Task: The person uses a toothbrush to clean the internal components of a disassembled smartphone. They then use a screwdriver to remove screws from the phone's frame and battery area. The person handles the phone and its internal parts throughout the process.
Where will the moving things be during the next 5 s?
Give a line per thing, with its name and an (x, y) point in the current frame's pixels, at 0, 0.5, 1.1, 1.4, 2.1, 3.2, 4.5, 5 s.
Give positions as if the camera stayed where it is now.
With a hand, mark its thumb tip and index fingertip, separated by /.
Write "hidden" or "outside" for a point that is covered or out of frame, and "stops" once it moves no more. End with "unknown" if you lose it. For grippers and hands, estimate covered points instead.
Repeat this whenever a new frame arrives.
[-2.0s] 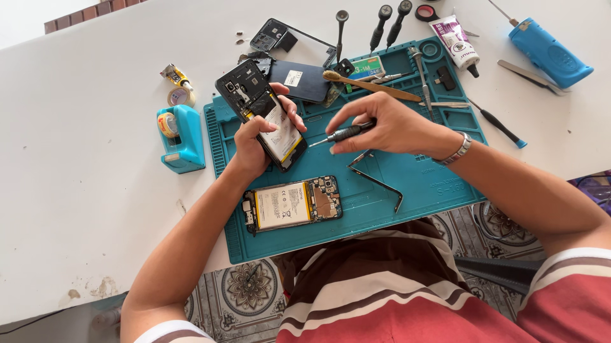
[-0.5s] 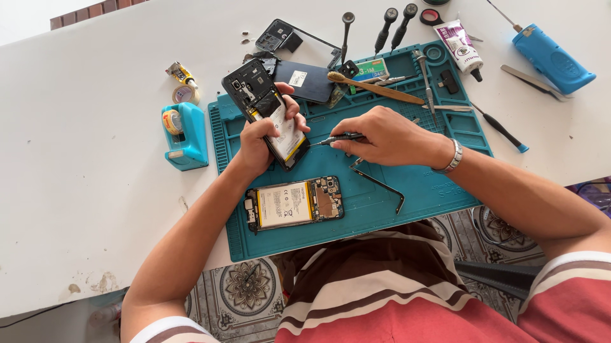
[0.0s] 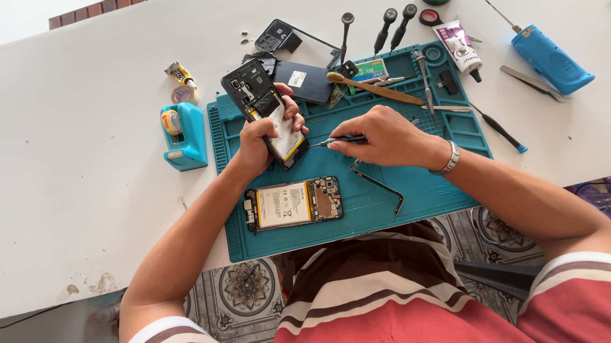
right hand: (333, 150)/(333, 141) (332, 145)/(339, 146) (333, 153)/(329, 140) (334, 153)/(324, 140) (331, 153)/(330, 141) (325, 150)/(332, 117) (332, 151)/(344, 142) (331, 153)/(339, 140)

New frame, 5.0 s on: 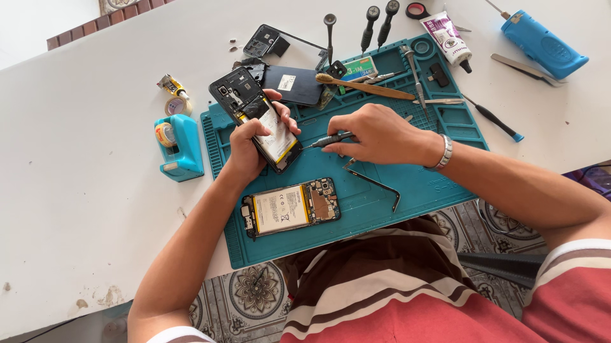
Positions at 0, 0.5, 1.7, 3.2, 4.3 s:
thick dark-handled precision screwdriver: (335, 138) (335, 137) (347, 124) (338, 139) (335, 145)
left hand: (264, 129)/(278, 94) (264, 129)/(278, 94) (262, 126)/(288, 98) (276, 146)/(292, 93) (270, 142)/(290, 97)
right hand: (328, 154)/(336, 140) (329, 151)/(335, 139) (335, 135)/(349, 127) (328, 150)/(336, 141) (325, 157)/(326, 145)

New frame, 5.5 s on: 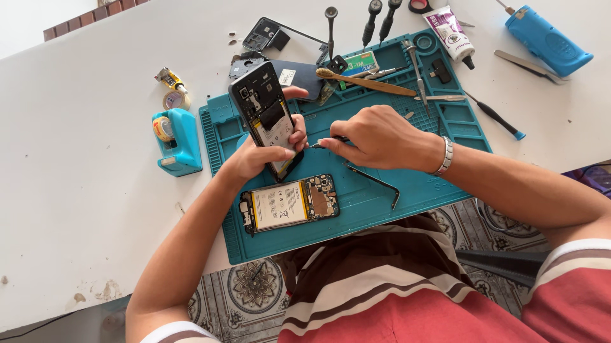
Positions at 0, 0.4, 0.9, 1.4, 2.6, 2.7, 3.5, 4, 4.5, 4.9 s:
thick dark-handled precision screwdriver: (338, 141) (331, 143) (313, 145) (329, 143) (331, 139) (331, 138) (332, 139) (344, 116) (352, 122) (358, 126)
left hand: (287, 154)/(303, 91) (278, 142)/(299, 99) (269, 142)/(297, 97) (269, 140)/(298, 98) (266, 140)/(295, 98) stops
right hand: (325, 148)/(344, 143) (320, 155)/(333, 142) (322, 154)/(332, 148) (322, 153)/(322, 123) (327, 157)/(324, 121) (325, 158)/(326, 123) (321, 148)/(328, 129) (335, 127)/(345, 114) (323, 120)/(327, 61) (312, 104)/(315, 55)

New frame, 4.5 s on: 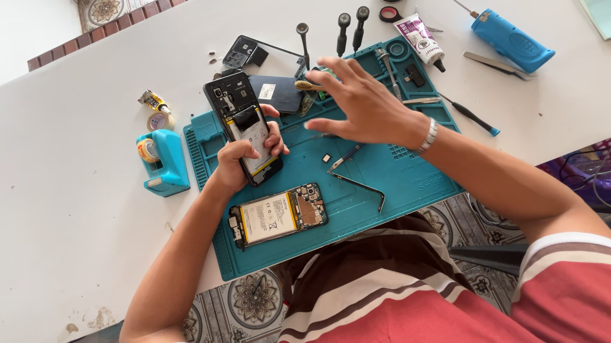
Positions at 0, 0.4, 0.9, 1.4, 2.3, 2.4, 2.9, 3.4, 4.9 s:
slim metal screwdriver with round cap: (305, 50) (305, 50) (312, 36) (286, 103) (302, 121) (307, 125) (322, 144) (322, 143) (315, 151)
left hand: (250, 156)/(275, 112) (250, 155)/(276, 113) (253, 155)/(278, 112) (259, 153)/(283, 109) stops
right hand: (308, 130)/(307, 73) (296, 115)/(296, 68) (303, 104)/(297, 58) (318, 132)/(305, 112) (314, 134)/(310, 127) (318, 129)/(314, 124) (324, 154)/(319, 146) (325, 153)/(321, 144) (312, 160)/(324, 152)

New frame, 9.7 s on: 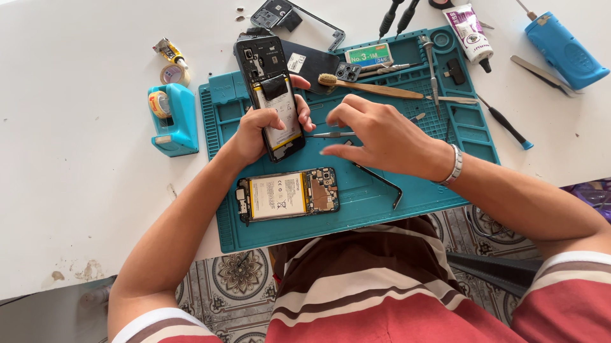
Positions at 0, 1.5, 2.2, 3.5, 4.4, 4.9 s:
right hand: (331, 154)/(339, 126) (335, 142)/(341, 133) (332, 145)/(339, 134) (330, 142)/(340, 130) (339, 137)/(346, 127) (327, 146)/(330, 136)

